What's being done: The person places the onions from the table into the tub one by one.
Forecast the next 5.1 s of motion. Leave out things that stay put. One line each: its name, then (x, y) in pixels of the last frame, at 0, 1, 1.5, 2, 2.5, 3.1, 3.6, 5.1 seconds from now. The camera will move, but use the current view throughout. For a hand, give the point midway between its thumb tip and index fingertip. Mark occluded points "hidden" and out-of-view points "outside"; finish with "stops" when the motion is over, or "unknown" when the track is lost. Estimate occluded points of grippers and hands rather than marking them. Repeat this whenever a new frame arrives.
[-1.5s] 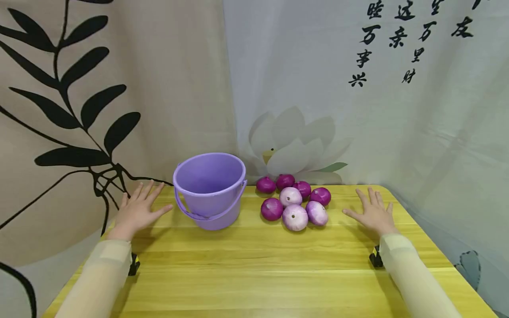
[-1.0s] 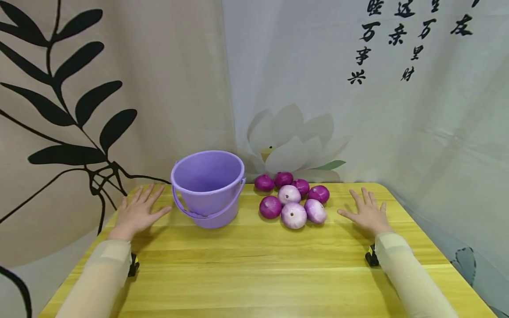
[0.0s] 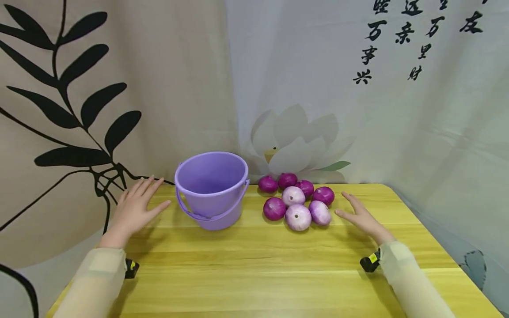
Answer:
pale purple onion: (320, 213) (320, 213) (320, 212) (320, 213) (320, 212) (320, 212) (321, 210) (327, 204)
left hand: (161, 190) (200, 191) (203, 194) (203, 199) stops
right hand: (335, 201) (318, 207) (315, 209) (314, 209) (314, 209) (314, 208) (315, 207) (323, 201)

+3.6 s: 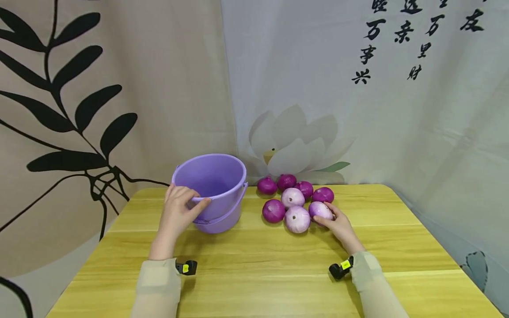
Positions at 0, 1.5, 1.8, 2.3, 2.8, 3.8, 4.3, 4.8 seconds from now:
pale purple onion: (321, 212) (327, 206) (328, 205) (326, 205) (324, 204) (327, 197) (324, 194) (324, 191)
right hand: (315, 209) (322, 203) (322, 203) (320, 203) (318, 203) (322, 195) (317, 192) (318, 189)

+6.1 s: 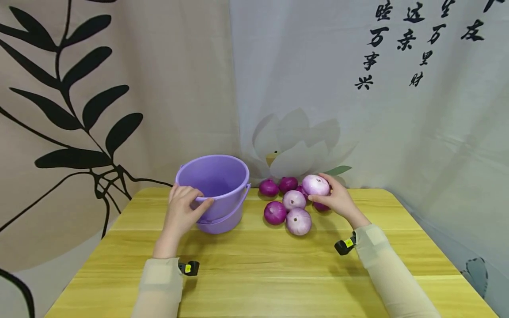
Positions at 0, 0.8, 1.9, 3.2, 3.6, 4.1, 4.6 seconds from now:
pale purple onion: (316, 186) (308, 178) (298, 171) (280, 168) (276, 167) (268, 164) (260, 166)
right hand: (310, 185) (302, 178) (291, 171) (273, 167) (268, 166) (261, 163) (253, 164)

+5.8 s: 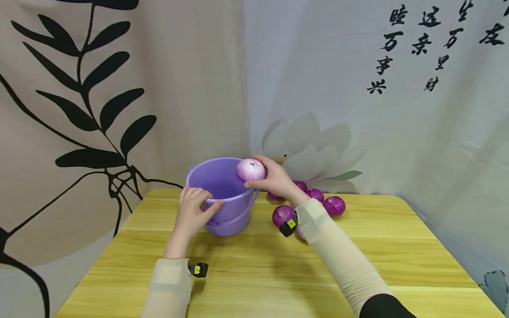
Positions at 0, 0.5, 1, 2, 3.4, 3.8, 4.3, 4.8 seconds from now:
pale purple onion: (251, 171) (245, 174) (241, 175) (235, 178) (233, 185) (233, 186) hidden hidden
right hand: (244, 170) (239, 173) (235, 174) (230, 177) (226, 184) stops

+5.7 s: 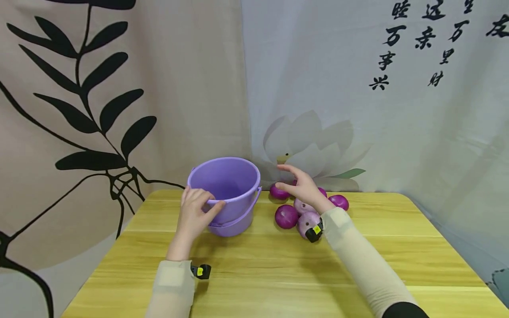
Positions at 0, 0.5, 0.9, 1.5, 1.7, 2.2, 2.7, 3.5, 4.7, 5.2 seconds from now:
right hand: (273, 175) (301, 184) (320, 185) (326, 198) stops

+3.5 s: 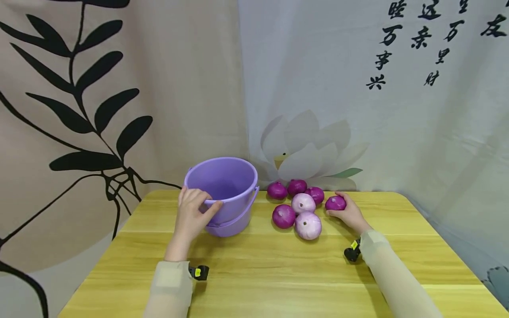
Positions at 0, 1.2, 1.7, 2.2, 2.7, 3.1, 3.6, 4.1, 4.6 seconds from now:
dark purple onion: hidden (339, 203) (341, 202) (341, 200) (343, 198) (343, 196) (343, 192) stops

